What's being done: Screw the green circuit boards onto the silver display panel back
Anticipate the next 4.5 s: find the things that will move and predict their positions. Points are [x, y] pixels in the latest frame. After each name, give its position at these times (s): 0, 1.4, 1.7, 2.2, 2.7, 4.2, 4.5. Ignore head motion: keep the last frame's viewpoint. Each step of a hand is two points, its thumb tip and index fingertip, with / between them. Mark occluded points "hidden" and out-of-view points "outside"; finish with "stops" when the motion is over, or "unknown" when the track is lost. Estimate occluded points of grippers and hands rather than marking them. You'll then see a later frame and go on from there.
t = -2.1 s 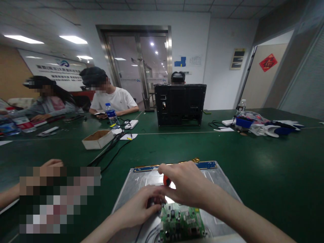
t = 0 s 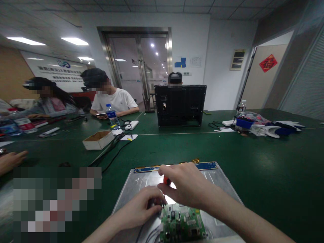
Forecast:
right hand: [163, 185]/[164, 181] [163, 187]/[161, 177] [158, 190]/[165, 183] [157, 193]/[163, 182] [163, 190]/[163, 181] [165, 183]/[163, 179] [165, 184]/[163, 179]

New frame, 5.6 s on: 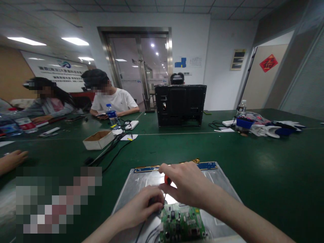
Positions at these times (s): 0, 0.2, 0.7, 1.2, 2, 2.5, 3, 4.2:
red and black screwdriver: [167, 184] [165, 185] [165, 184] [166, 184] [165, 183] [166, 183] [166, 183] [173, 174]
left hand: [161, 206]/[162, 208] [163, 206]/[163, 207] [162, 206]/[162, 209] [162, 206]/[163, 209] [161, 206]/[164, 208] [161, 206]/[163, 209] [161, 206]/[163, 208] [162, 186]/[161, 189]
right hand: [163, 185]/[163, 180] [166, 188]/[159, 178] [167, 189]/[158, 175] [168, 189]/[159, 176] [164, 186]/[159, 176] [161, 186]/[161, 177] [165, 185]/[160, 176] [171, 174]/[169, 169]

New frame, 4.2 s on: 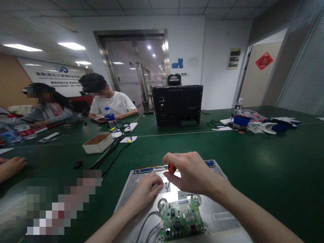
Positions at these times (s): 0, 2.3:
red and black screwdriver: [171, 173] [172, 196]
left hand: [161, 186]/[161, 188] [155, 228]/[161, 229]
right hand: [169, 173]/[167, 168] [169, 202]/[166, 195]

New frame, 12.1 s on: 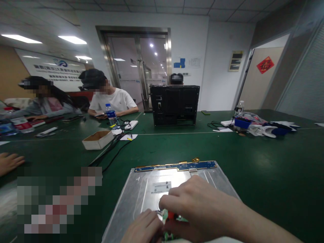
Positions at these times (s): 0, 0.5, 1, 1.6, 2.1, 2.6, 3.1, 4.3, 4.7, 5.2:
red and black screwdriver: [170, 217] [170, 215] [168, 216] [169, 211] [170, 208] [172, 209] [172, 211] [171, 212] stops
right hand: [167, 229]/[171, 217] [167, 226]/[170, 217] [175, 227]/[166, 219] [177, 218]/[161, 211] [172, 218]/[166, 208] [170, 218]/[169, 210] [171, 217]/[167, 211] [177, 222]/[171, 215] [169, 221]/[172, 214] [172, 219]/[169, 214]

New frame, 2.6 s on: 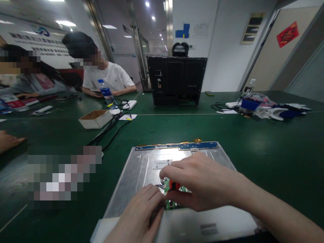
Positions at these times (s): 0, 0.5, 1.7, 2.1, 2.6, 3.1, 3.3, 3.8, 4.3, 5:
red and black screwdriver: [173, 187] [173, 189] [172, 190] [172, 190] [172, 193] [171, 194] [171, 192] [171, 194] stops
right hand: [171, 196]/[170, 188] [172, 195]/[167, 189] [178, 200]/[172, 193] [170, 199]/[173, 191] [173, 197]/[170, 192] [177, 202]/[169, 196] [169, 199]/[171, 192] [179, 203]/[171, 198] [180, 203]/[170, 197] [175, 200]/[169, 195]

